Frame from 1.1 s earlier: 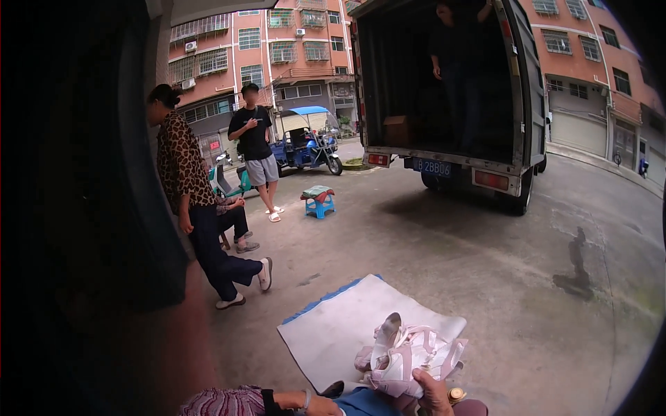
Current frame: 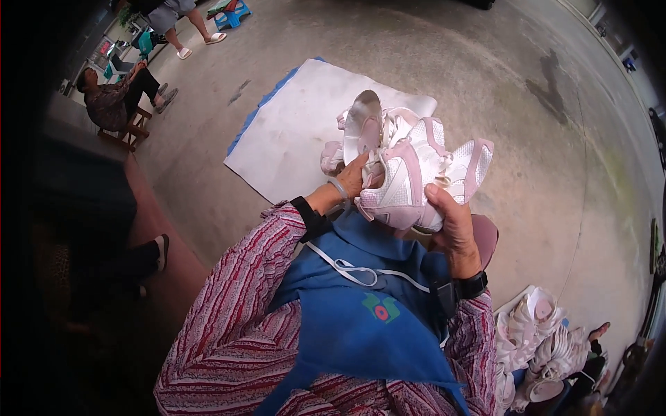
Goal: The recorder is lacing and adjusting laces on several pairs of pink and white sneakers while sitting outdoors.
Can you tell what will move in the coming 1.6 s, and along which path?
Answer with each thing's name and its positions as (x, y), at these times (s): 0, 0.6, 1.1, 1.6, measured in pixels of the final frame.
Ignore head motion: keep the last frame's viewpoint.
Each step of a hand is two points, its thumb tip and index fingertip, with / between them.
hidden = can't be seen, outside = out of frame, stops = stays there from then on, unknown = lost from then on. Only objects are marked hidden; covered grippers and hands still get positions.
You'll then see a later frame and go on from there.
bunch of pink and white sneaker uppers: (412, 172) (409, 166) (421, 144) (397, 77)
left hand: (384, 180)/(385, 158) (381, 169)/(386, 151) (390, 90)/(380, 103) outside
right hand: (429, 187)/(425, 163) (409, 187)/(414, 155) (477, 155)/(467, 133) (431, 143)/(426, 124)

